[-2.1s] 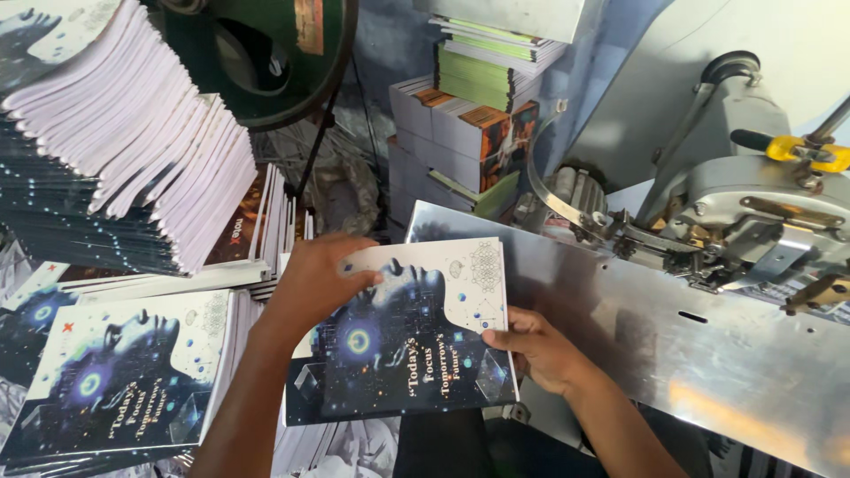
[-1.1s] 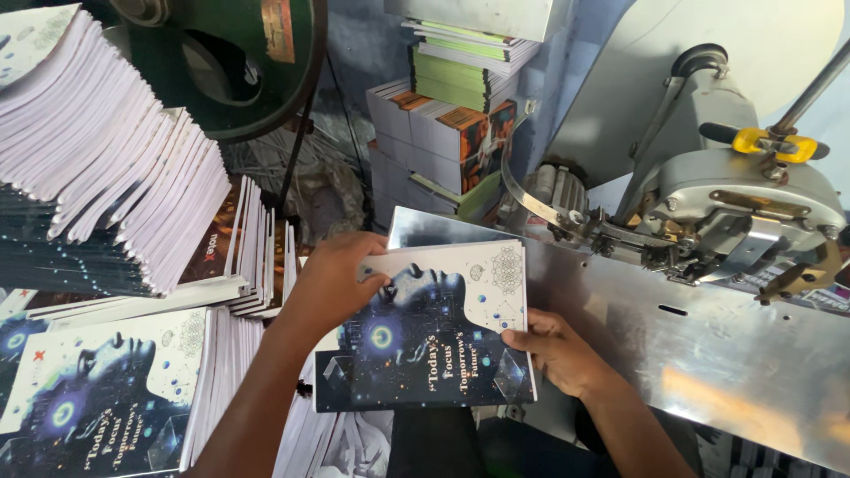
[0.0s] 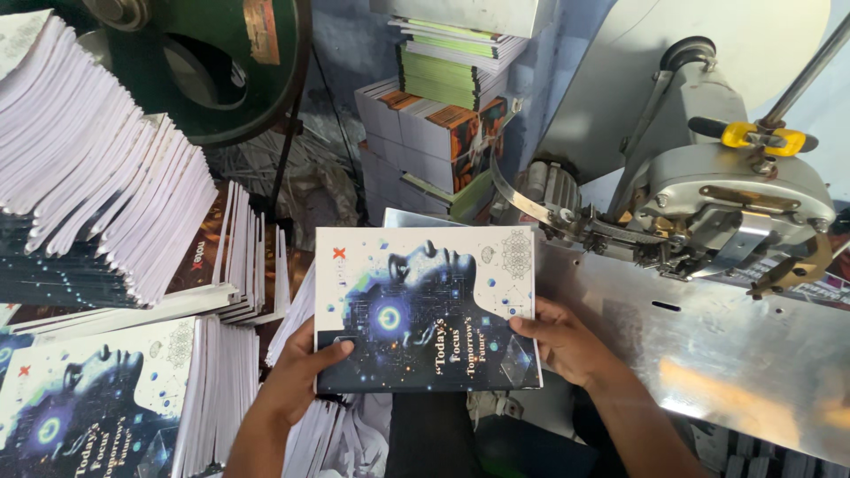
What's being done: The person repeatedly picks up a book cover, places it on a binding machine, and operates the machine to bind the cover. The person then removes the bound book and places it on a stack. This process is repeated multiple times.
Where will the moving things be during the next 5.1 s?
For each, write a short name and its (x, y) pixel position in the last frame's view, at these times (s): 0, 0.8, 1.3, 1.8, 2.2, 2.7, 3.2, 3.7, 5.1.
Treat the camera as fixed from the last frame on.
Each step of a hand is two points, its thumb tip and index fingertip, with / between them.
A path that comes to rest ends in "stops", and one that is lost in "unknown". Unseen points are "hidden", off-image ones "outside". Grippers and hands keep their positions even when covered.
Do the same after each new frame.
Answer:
dark blue and white notebook with face cover: (426, 309) (379, 280) (384, 257) (383, 256) (405, 265) (424, 274) (444, 288) (467, 292) (577, 322)
left hand: (347, 347)/(348, 316) (308, 331)/(308, 306) (237, 301)/(266, 297) (290, 260)/(291, 254) (332, 215)/(331, 206) (364, 219)/(360, 214) (382, 229)/(372, 224) (405, 233)/(385, 229) (507, 261)/(484, 246)
right hand: (516, 321)/(500, 310) (493, 367)/(475, 322) (477, 339)/(464, 327) (468, 290)/(457, 284) (487, 253)/(480, 252) (503, 254)/(508, 278) (518, 265)/(531, 287) (546, 267)/(558, 285) (673, 297)/(685, 318)

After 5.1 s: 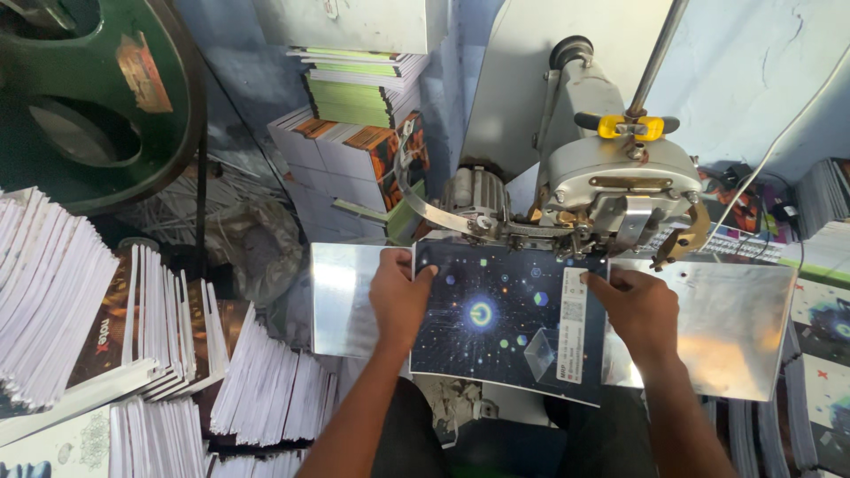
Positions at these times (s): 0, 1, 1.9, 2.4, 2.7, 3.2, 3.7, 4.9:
dark blue and white notebook with face cover: (507, 319) (530, 319) (537, 320) (566, 323) (582, 325) (594, 328) (596, 328) (643, 335)
left hand: (432, 271)/(410, 260) (455, 275)/(452, 255) (462, 276)/(460, 257) (495, 280)/(492, 258) (508, 285)/(507, 261) (518, 291)/(521, 262) (519, 292)/(522, 263) (556, 298)/(565, 269)
right hand: (588, 280)/(602, 298) (608, 290)/(619, 254) (614, 290)/(627, 253) (603, 297)/(617, 254) (617, 297)/(631, 252) (632, 298)/(645, 258) (635, 300)/(646, 257) (609, 278)/(615, 262)

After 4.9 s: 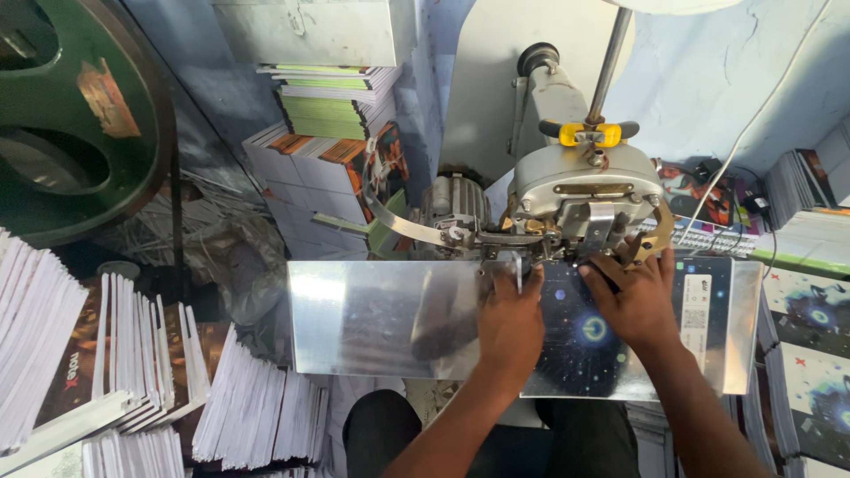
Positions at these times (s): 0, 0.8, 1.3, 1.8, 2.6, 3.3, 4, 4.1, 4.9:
dark blue and white notebook with face cover: (622, 328) (639, 329) (645, 330) (648, 330) (652, 331) (695, 328) (801, 305) (815, 297) (800, 294)
left hand: (535, 298)/(541, 268) (544, 302)/(554, 274) (548, 308)/(558, 275) (551, 308)/(562, 275) (562, 317)/(564, 278) (622, 356)/(613, 302) (790, 368)/(750, 302) (808, 363)/(765, 292) (803, 280)/(776, 292)
right hand: (585, 274)/(590, 257) (602, 275)/(611, 261) (606, 275)/(614, 259) (608, 275)/(616, 257) (651, 310)/(647, 263) (696, 297)/(696, 253) outside outside (797, 324)/(802, 292)

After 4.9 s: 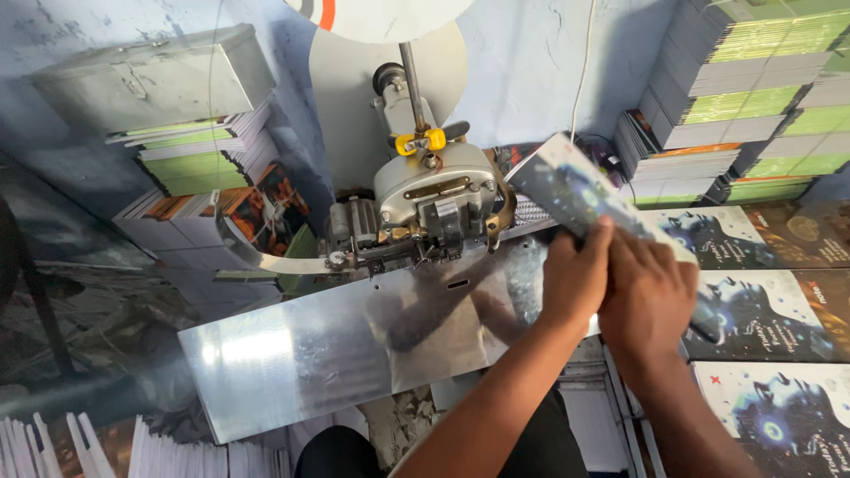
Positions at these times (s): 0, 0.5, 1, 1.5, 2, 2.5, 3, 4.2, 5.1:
dark blue and white notebook with face cover: (611, 232) (595, 244) (606, 264) (609, 270) (639, 261) (721, 274) (681, 307) hidden hidden
left hand: (605, 221)/(601, 234) (567, 239)/(570, 249) (555, 239)/(564, 246) (539, 244)/(549, 244) (536, 258)/(539, 260) (525, 267)/(531, 272) (527, 269)/(532, 274) (530, 272)/(535, 276) (421, 336)/(410, 296)
right hand: (613, 257)/(611, 230) (573, 305)/(584, 257) (642, 312)/(676, 317) (647, 326)/(636, 315) (667, 327)/(668, 310) (736, 337)/(737, 326) (690, 355)/(692, 356) (671, 264)/(675, 271) (510, 292)/(538, 241)

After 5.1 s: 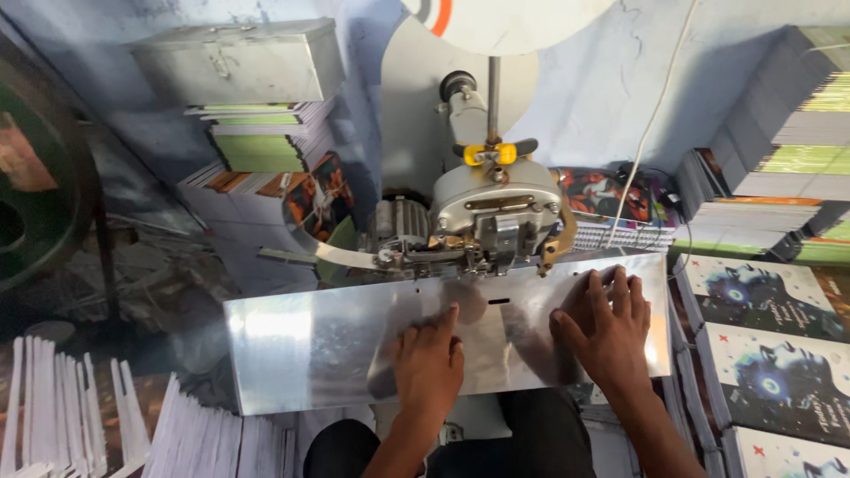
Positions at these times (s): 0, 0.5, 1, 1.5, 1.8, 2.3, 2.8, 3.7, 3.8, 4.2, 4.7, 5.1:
left hand: (457, 348)/(452, 306) (428, 349)/(417, 314) (364, 352)/(357, 323) (344, 353)/(339, 318) (333, 349)/(335, 316) (234, 399)/(207, 371) outside outside outside outside outside outside
right hand: (556, 318)/(593, 271) (514, 328)/(529, 288) (428, 339)/(415, 310) (363, 330)/(346, 283) (346, 320)/(351, 271) (339, 327)/(352, 270) (343, 324)/(356, 269) (343, 321)/(356, 266) (344, 322)/(355, 267) (312, 337)/(315, 291) outside outside

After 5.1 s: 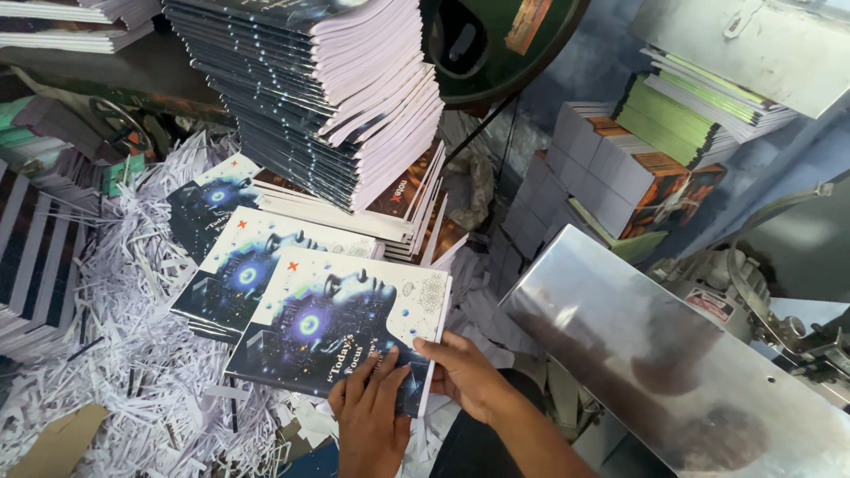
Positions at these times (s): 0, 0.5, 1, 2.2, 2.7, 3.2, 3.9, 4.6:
dark blue and white notebook with face cover: (343, 329) (355, 337) (410, 343) (530, 369) (552, 357) (575, 328) (558, 294) (557, 280)
left hand: (406, 411)/(403, 367) (422, 415)/(420, 378) (422, 346)/(409, 317) (468, 301)/(471, 275) (454, 291)/(459, 272) (471, 320)/(476, 306) (452, 297)/(455, 289) (428, 244)/(441, 253)
right hand: (420, 340)/(410, 338) (429, 346)/(425, 335) (483, 360)/(475, 338) (599, 393)/(586, 371) (624, 392)/(613, 369) (641, 373)/(633, 349) (639, 376)/(630, 340) (618, 394)/(610, 374)

